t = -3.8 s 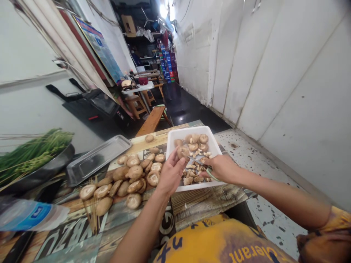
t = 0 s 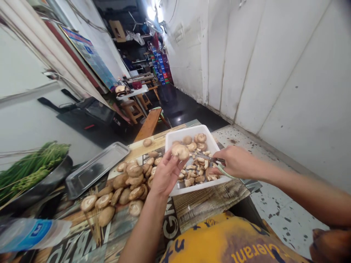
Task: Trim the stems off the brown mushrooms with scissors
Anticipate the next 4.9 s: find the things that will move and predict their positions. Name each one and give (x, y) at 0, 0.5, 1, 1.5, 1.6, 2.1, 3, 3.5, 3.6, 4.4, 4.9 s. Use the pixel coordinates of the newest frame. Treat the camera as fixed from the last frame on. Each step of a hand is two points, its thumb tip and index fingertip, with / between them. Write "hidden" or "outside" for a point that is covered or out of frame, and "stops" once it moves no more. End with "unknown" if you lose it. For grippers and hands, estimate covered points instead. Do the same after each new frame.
green-handled scissors: (214, 161) (209, 163) (205, 164) (209, 163) (205, 154) (210, 152) (207, 169) (208, 170) (207, 169) (211, 160) (206, 162)
brown mushroom: (180, 151) (186, 152) (188, 154) (175, 155) (178, 154) (180, 165) (149, 167) hidden hidden hidden hidden
brown mushroom: (192, 146) (192, 146) (192, 146) (192, 146) (192, 146) (192, 146) (192, 146) (191, 147) (190, 147) (188, 150) (186, 151)
left hand: (180, 156)/(178, 145) (192, 160)/(180, 143) (191, 163)/(177, 143) (181, 160)/(171, 146) (183, 161)/(173, 146) (183, 168)/(181, 155) (149, 169)/(150, 164) unknown
right hand: (209, 171)/(217, 164) (204, 171)/(212, 164) (200, 174)/(210, 170) (197, 162)/(202, 174) (194, 159)/(201, 166) (195, 157)/(204, 160) (202, 171)/(205, 168) (203, 171)/(204, 169) (203, 171)/(204, 169) (211, 161)/(211, 159) (210, 167)/(212, 165)

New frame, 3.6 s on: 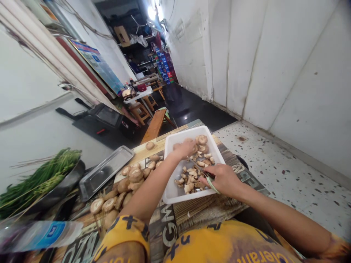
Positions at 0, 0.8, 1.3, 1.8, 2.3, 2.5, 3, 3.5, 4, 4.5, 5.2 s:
green-handled scissors: (206, 175) (210, 166) (205, 168) (204, 166) (207, 166) (206, 161) (211, 154) (202, 167) (200, 171) (192, 166) (187, 162)
brown mushroom: (186, 154) (182, 157) (177, 161) (177, 165) (182, 165) (181, 163) (168, 161) (174, 163) (172, 166) (178, 167) (173, 176)
right hand: (201, 178)/(203, 175) (210, 167)/(211, 164) (208, 174)/(211, 170) (204, 175)/(210, 167) (205, 174)/(216, 170) (209, 166)/(217, 165) (209, 162)/(216, 155) (200, 178)/(208, 167) (196, 182)/(206, 176) (184, 169)/(190, 167) (177, 171)/(185, 171)

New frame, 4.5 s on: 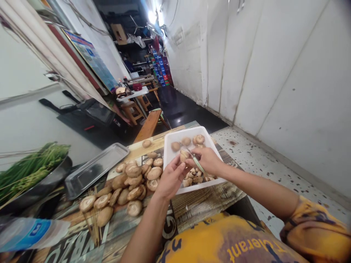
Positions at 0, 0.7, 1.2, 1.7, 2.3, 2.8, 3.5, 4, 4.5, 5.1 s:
green-handled scissors: (194, 159) (189, 156) (197, 153) (206, 164) (205, 162) (203, 163) (205, 158) (205, 160) (207, 160) (210, 159)
brown mushroom: (185, 156) (181, 165) (179, 162) (113, 183) hidden hidden hidden hidden hidden hidden
brown mushroom: (186, 141) (186, 141) (186, 141) (186, 141) (186, 141) (185, 146) (182, 157) (186, 162) (188, 162) (184, 155)
left hand: (187, 163)/(188, 152) (180, 170)/(180, 155) (182, 168)/(178, 154) (104, 180)/(108, 182) (174, 143)/(177, 141) (189, 142)/(191, 141) (177, 153)/(184, 155) (181, 156)/(186, 162) (185, 157)/(193, 162) (183, 165)/(179, 147)
right hand: (187, 162)/(191, 161) (180, 163)/(187, 164) (192, 154)/(194, 158) (201, 165)/(203, 163) (202, 166)/(203, 163) (202, 167)/(204, 166) (213, 156)/(211, 157) (209, 167)/(213, 161) unknown

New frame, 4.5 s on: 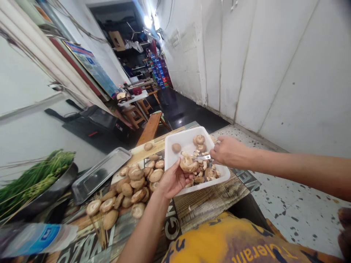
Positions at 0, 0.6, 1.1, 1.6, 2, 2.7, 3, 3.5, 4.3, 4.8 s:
green-handled scissors: (207, 160) (209, 159) (209, 163) (208, 158) (211, 158) (212, 164) (214, 166) (205, 165) (203, 160) (211, 156)
brown mushroom: (188, 163) (182, 157) (186, 157) (156, 160) (139, 172) (112, 192) stops
brown mushroom: (176, 148) (176, 148) (176, 148) (176, 148) (176, 148) (178, 143) (179, 141) (183, 157) (183, 158) (174, 157)
left hand: (184, 158)/(193, 163) (182, 166)/(178, 148) (190, 167)/(181, 148) (164, 166)/(155, 153) (124, 184)/(120, 182) (183, 148)/(184, 150) (183, 145)/(183, 138) (181, 163)/(183, 145) (177, 155)/(181, 149) (174, 160)/(172, 150)

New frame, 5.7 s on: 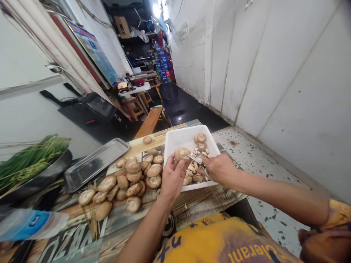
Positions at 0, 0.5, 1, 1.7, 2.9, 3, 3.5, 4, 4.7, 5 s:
green-handled scissors: (201, 163) (195, 152) (200, 155) (224, 156) (213, 152) (211, 154) (208, 155) (212, 154) (217, 153) (214, 156)
brown mushroom: (183, 155) (183, 157) (161, 164) hidden (102, 184) stops
brown mushroom: (201, 137) (201, 137) (201, 137) (201, 137) (190, 143) (188, 146) (190, 150) (176, 153) (187, 145) (190, 142)
left hand: (185, 159)/(181, 152) (188, 163)/(182, 152) (160, 164)/(161, 158) unknown
right hand: (200, 170)/(207, 165) (184, 159)/(191, 159) (190, 159)/(199, 162) (212, 158)/(216, 157) (214, 156)/(218, 154) (212, 155)/(216, 154) (207, 162)/(215, 154) unknown

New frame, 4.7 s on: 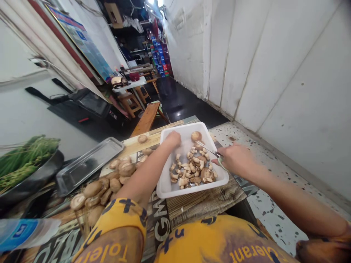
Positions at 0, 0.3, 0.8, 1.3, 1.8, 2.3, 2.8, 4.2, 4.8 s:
green-handled scissors: (215, 153) (212, 157) (209, 159) (204, 162) (211, 169) (212, 167) (223, 165) (213, 159) (204, 161)
brown mushroom: (182, 144) (186, 141) (185, 151) (183, 157) (114, 162) (99, 181) hidden hidden hidden
brown mushroom: (196, 137) (196, 137) (196, 137) (196, 137) (196, 137) (196, 137) (196, 137) (185, 140) (187, 151)
left hand: (183, 144)/(182, 141) (189, 144)/(187, 139) (183, 151)/(188, 146) (180, 155)/(186, 153) (120, 167)/(112, 156) (99, 174)/(99, 168) (116, 157)/(118, 153) (178, 137)/(185, 133) (190, 162)/(187, 142)
right hand: (214, 159)/(222, 158) (214, 163)/(220, 161) (211, 164)/(217, 162) (202, 172)/(210, 167) (204, 172)/(209, 168) (206, 173)/(209, 167) (214, 167)/(215, 162) (213, 163)/(215, 161) (201, 171)/(208, 162)

